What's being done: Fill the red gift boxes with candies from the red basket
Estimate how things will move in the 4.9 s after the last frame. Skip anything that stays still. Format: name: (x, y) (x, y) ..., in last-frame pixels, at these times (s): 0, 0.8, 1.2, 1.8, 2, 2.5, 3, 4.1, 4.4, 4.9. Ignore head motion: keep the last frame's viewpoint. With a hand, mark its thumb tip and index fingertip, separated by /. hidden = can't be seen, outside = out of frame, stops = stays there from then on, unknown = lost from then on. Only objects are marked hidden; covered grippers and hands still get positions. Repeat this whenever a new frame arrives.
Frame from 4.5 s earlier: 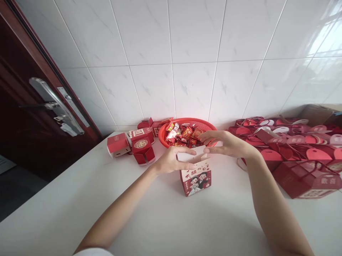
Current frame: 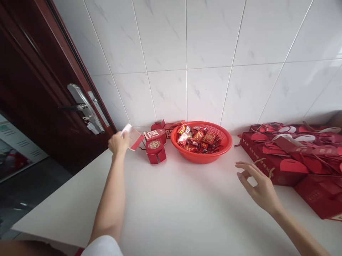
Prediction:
red gift box with white interior and cord handles: (134, 138) (221, 182) (208, 184) (207, 185) (208, 186) (207, 170) stops
left hand: (127, 131)/(126, 135) (208, 162)/(218, 155) (205, 179)/(207, 163) (191, 189)/(198, 156) (189, 189)/(199, 160) (187, 147)/(190, 136) (196, 138)/(197, 126) (202, 133)/(209, 126) (207, 126)/(209, 126) (209, 128)/(209, 129)
right hand: (238, 173)/(235, 169) (239, 188)/(226, 168) (231, 176)/(220, 174) (222, 193)/(216, 167) (224, 192)/(215, 165) (229, 155)/(221, 147) (206, 132)/(205, 131) (209, 129)/(206, 125) (210, 128)/(210, 127) (206, 128)/(212, 133)

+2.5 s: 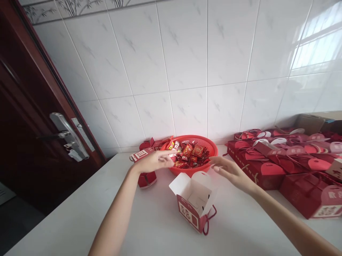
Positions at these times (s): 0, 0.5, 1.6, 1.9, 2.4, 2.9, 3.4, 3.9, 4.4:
bunch of candies with a pink packet: hidden hidden hidden (195, 138) (195, 142) (202, 139) stops
left hand: (175, 164)/(178, 152) (187, 152)/(186, 141) (190, 148)/(196, 140) (193, 140)/(196, 140) (195, 142)/(197, 142) (181, 150)/(183, 143) (187, 158)/(190, 150) (183, 143)/(183, 135) (185, 144)/(186, 137)
right hand: (213, 167)/(207, 160) (193, 146)/(192, 145) (195, 143)/(193, 139) (196, 142)/(197, 140) (193, 142)/(199, 147) (202, 137)/(203, 140) (205, 137)/(209, 139) (204, 137)/(207, 139) (204, 138)/(206, 138)

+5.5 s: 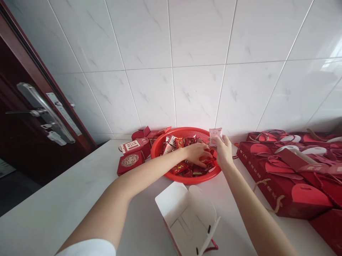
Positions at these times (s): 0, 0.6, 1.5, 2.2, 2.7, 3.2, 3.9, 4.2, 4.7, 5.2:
left hand: (204, 164)/(209, 160) (204, 174)/(212, 168) (196, 151)/(201, 144) (183, 155)/(190, 152) (202, 165)/(206, 163) (187, 148)/(190, 150) (187, 139)/(194, 139) (193, 153)/(196, 148) (199, 133)/(193, 139) (203, 143)/(212, 134)
right hand: (214, 137)/(216, 136) (214, 137)/(216, 138) (211, 138)/(215, 139) (210, 138)/(214, 138) (210, 138)/(214, 138) (210, 138)/(214, 139) (213, 136)/(212, 137) (213, 136)/(212, 136) (212, 135)/(211, 134) (207, 135)/(209, 133)

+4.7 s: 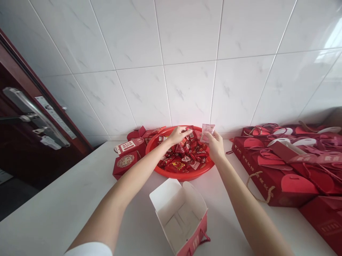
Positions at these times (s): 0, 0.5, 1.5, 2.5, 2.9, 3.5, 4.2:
left hand: (193, 130)/(187, 137) (197, 140)/(205, 131) (189, 142)/(194, 140) (188, 154)/(188, 154) (186, 149)/(187, 148) (191, 159)/(196, 154) (194, 147)/(196, 142)

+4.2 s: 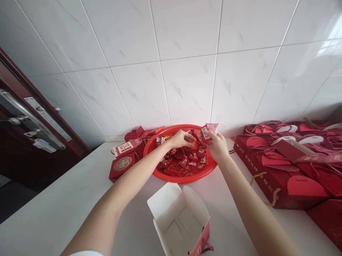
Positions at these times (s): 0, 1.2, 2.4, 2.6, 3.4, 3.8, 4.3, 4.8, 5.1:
left hand: (194, 148)/(196, 142) (198, 133)/(199, 137) (196, 156)/(203, 149) (191, 150)/(201, 147) (178, 175)/(189, 168) (186, 171)/(189, 167) (190, 153)/(193, 149) (190, 140)/(189, 137) (190, 137)/(189, 136)

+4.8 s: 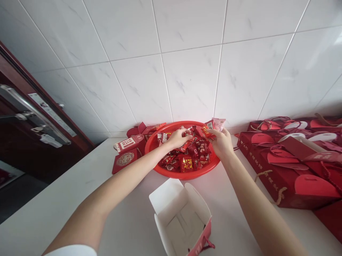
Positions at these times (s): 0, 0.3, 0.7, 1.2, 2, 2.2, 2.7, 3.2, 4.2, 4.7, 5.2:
red gift box with white interior and cord handles: (182, 218) (182, 218) (182, 218) (182, 218) (182, 218) (182, 218) (182, 218) (182, 218) (182, 218) (183, 231) (180, 243)
bunch of candies with a pink packet: (215, 126) (214, 126) (213, 127) (214, 127) (214, 127) (212, 127) (209, 126) (207, 131) (219, 129) (240, 138) (261, 127)
small dark red wrapped candy: hidden hidden hidden hidden hidden hidden (222, 190) (209, 192) stops
left hand: (192, 136)/(191, 133) (192, 133)/(191, 132) (194, 168)/(205, 166) (185, 152)/(188, 153) (176, 168)/(180, 164) (183, 154)/(185, 151) (188, 146)/(190, 138) (188, 141)/(183, 151) (175, 180)/(172, 180) (173, 203)/(174, 194) (167, 156)/(165, 151)
right hand: (207, 130)/(213, 128) (205, 130)/(212, 129) (205, 130)/(212, 129) (205, 130)/(212, 128) (205, 131)/(211, 128) (205, 130)/(210, 128) (201, 132)/(206, 129) (199, 136)/(201, 132) (206, 144)/(209, 132) (214, 150)/(218, 141) (229, 143)/(232, 133)

